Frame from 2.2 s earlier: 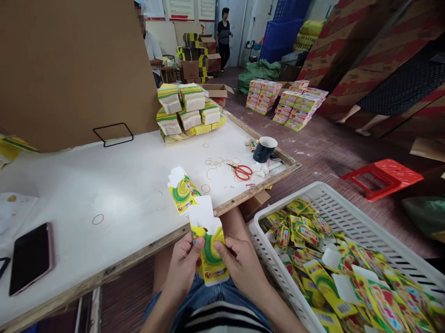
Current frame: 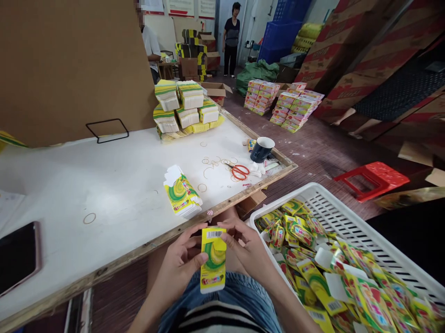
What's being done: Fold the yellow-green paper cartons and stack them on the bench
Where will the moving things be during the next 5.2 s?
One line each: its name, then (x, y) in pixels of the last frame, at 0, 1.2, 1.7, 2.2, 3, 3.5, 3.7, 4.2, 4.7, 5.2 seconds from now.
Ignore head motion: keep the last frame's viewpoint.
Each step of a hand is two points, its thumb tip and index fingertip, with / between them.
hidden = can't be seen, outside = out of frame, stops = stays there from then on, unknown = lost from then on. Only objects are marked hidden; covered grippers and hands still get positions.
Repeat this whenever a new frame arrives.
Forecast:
yellow-green paper carton: (180, 191) (179, 196) (193, 208) (219, 230) (201, 234) (208, 237) (210, 239) (220, 251) (216, 253) (220, 257)
left hand: (209, 253)/(207, 227) (178, 221)/(182, 209) unknown
right hand: (222, 235)/(217, 229) (219, 237)/(213, 235) (214, 233)/(206, 235) (230, 243)/(220, 240) (212, 245)/(215, 261) (219, 238)/(217, 227) (221, 238)/(219, 221) (228, 232)/(224, 221) (222, 244)/(218, 228) (227, 236)/(222, 229)

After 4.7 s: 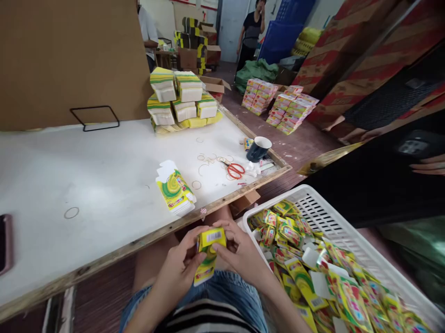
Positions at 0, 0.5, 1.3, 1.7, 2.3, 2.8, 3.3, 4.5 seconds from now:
yellow-green paper carton: (209, 254) (214, 262) (260, 250) (284, 244) stops
yellow-green paper carton: (174, 189) (174, 189) (174, 189) (172, 190) (160, 175) (196, 212) (187, 229) (184, 228)
left hand: (205, 252)/(207, 229) (212, 253)/(212, 231) (162, 206)/(177, 193) (168, 207)/(176, 198) (150, 196)/(160, 186) (187, 254)/(199, 239) (174, 226)/(188, 212) (188, 227)/(189, 218)
right hand: (214, 243)/(212, 227) (221, 236)/(215, 229) (267, 216)/(264, 209) (235, 221)/(230, 217) (220, 228)/(215, 223) (211, 218)/(204, 223) (204, 229)/(200, 239) (198, 237)/(196, 242)

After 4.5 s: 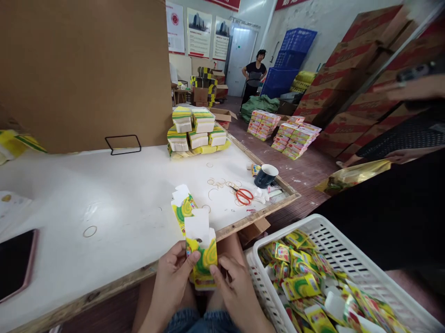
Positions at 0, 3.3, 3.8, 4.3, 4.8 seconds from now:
yellow-green paper carton: (201, 253) hidden hidden (220, 270) (213, 284)

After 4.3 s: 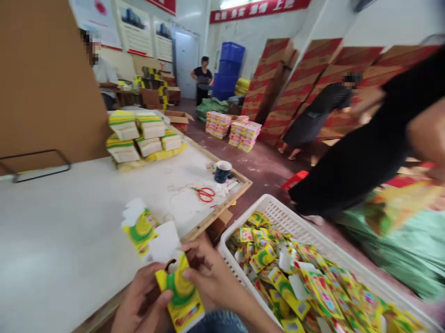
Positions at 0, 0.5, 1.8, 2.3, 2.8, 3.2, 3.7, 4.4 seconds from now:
yellow-green paper carton: (178, 285) (178, 302) (192, 291) (223, 277) (251, 265) stops
yellow-green paper carton: (141, 228) (141, 228) (141, 228) (141, 228) (136, 234) (163, 250) (155, 271) (158, 277)
right hand: (184, 274)/(181, 251) (181, 270)/(178, 273) (189, 259)/(182, 252) (248, 226)/(246, 219) (193, 255)/(190, 251) (191, 252)/(188, 269) (181, 268)/(180, 282) (179, 275)/(173, 285)

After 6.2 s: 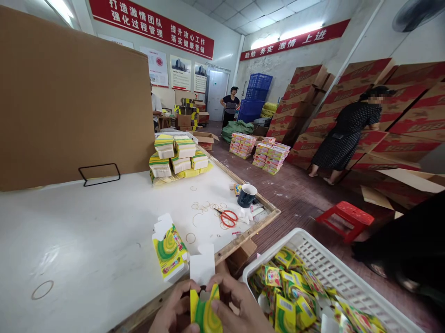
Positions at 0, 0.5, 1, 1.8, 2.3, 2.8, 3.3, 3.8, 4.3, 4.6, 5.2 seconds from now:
yellow-green paper carton: (205, 301) (211, 315) (209, 328) hidden hidden hidden hidden hidden hidden hidden hidden
yellow-green paper carton: (169, 248) (169, 248) (169, 248) (169, 248) (170, 245) (172, 250) (166, 243) (185, 284) (184, 291) (189, 281) (202, 314)
right hand: (212, 298)/(206, 295) (222, 291)/(210, 281) (210, 296)/(208, 276) (246, 273)/(242, 266) (206, 285)/(200, 289) (198, 290)/(192, 295) (208, 282)/(192, 292) (206, 279)/(201, 288) (196, 299)/(188, 306) (198, 294)/(195, 312) (209, 291)/(204, 280)

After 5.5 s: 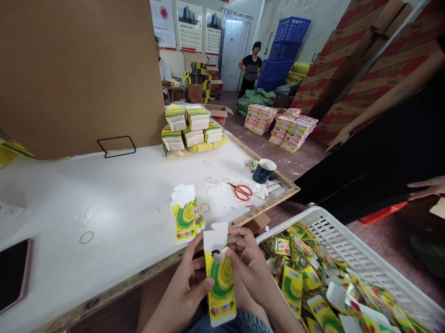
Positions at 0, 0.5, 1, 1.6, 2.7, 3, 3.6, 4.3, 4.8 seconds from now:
yellow-green paper carton: (186, 216) (186, 216) (186, 216) (187, 214) (215, 262) (216, 258) (224, 265) (229, 280) (227, 277)
left hand: (214, 276)/(205, 237) (216, 268)/(216, 240) (223, 272)/(223, 244) (181, 240)/(191, 230) (206, 268)/(219, 253) (212, 256)/(218, 243) (219, 270)/(212, 241) (224, 274)/(219, 246) (224, 269)/(221, 242)
right hand: (228, 248)/(223, 240) (225, 260)/(222, 242) (229, 253)/(226, 250) (264, 247)/(261, 241) (223, 261)/(211, 254) (219, 265)/(213, 271) (233, 258)/(228, 238) (244, 255)/(232, 245) (230, 258)/(229, 244)

